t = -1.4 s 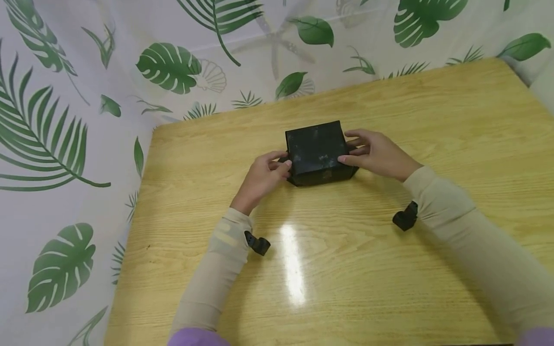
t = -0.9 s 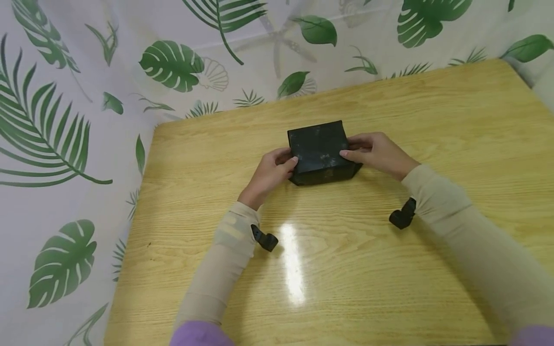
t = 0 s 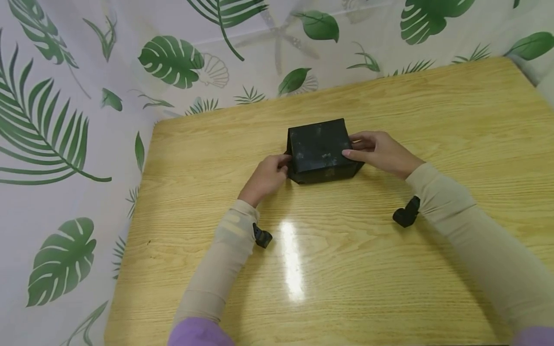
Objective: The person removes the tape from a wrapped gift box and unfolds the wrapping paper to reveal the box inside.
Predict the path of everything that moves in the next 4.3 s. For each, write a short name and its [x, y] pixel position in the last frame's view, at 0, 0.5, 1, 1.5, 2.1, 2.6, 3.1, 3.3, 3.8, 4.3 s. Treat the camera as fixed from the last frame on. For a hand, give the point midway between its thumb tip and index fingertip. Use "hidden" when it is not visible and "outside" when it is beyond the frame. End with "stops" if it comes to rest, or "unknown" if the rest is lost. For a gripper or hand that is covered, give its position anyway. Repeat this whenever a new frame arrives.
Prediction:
left hand: [297, 161] [292, 167] [289, 159] [289, 155] [284, 152] [291, 161] [300, 168] [299, 172] [297, 185] [295, 192]

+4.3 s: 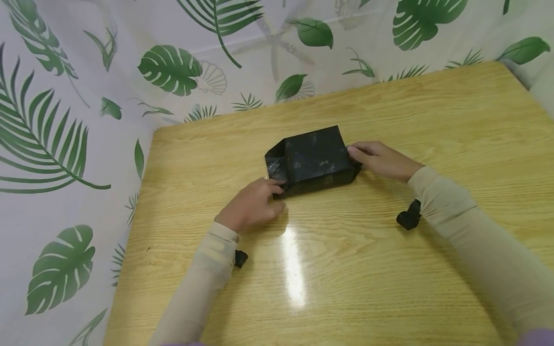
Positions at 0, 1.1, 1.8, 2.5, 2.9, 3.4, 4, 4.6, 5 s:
left hand: [293, 195] [303, 185] [304, 191] [300, 191] [300, 190] [301, 191] [300, 191] [301, 182] [305, 173]
right hand: [349, 153] [360, 170] [370, 184] [364, 168] [367, 158] [363, 146] [365, 139] [353, 154] [348, 153]

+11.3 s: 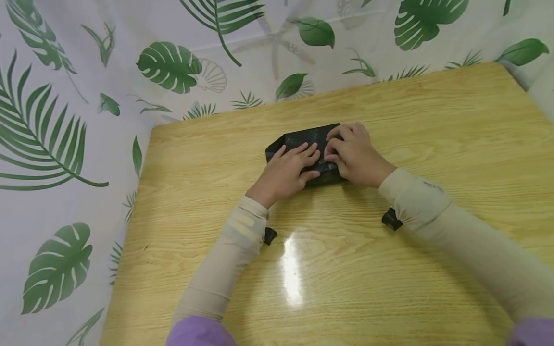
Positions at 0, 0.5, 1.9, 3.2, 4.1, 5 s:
right hand: [331, 157] [329, 160] [328, 169] [336, 180] [337, 181] [340, 202]

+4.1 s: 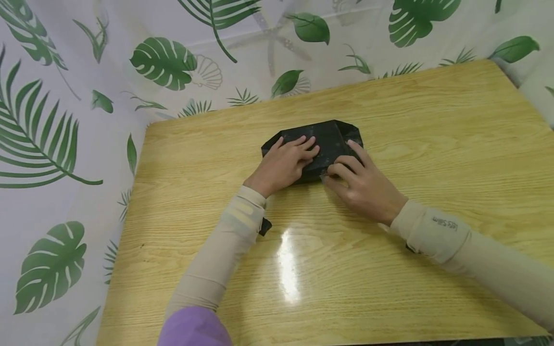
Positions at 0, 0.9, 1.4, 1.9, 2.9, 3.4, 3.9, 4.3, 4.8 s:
black wrapping paper: [322, 150] [316, 153] [315, 153] [315, 152] [316, 151] [316, 152] [317, 153] [317, 156] [317, 167]
left hand: [321, 156] [298, 151] [308, 166] [307, 157] [288, 127] [313, 147] [314, 149] [314, 150] [310, 151]
right hand: [333, 178] [336, 198] [341, 163] [344, 157] [354, 119] [339, 131] [334, 141] [336, 145] [343, 153]

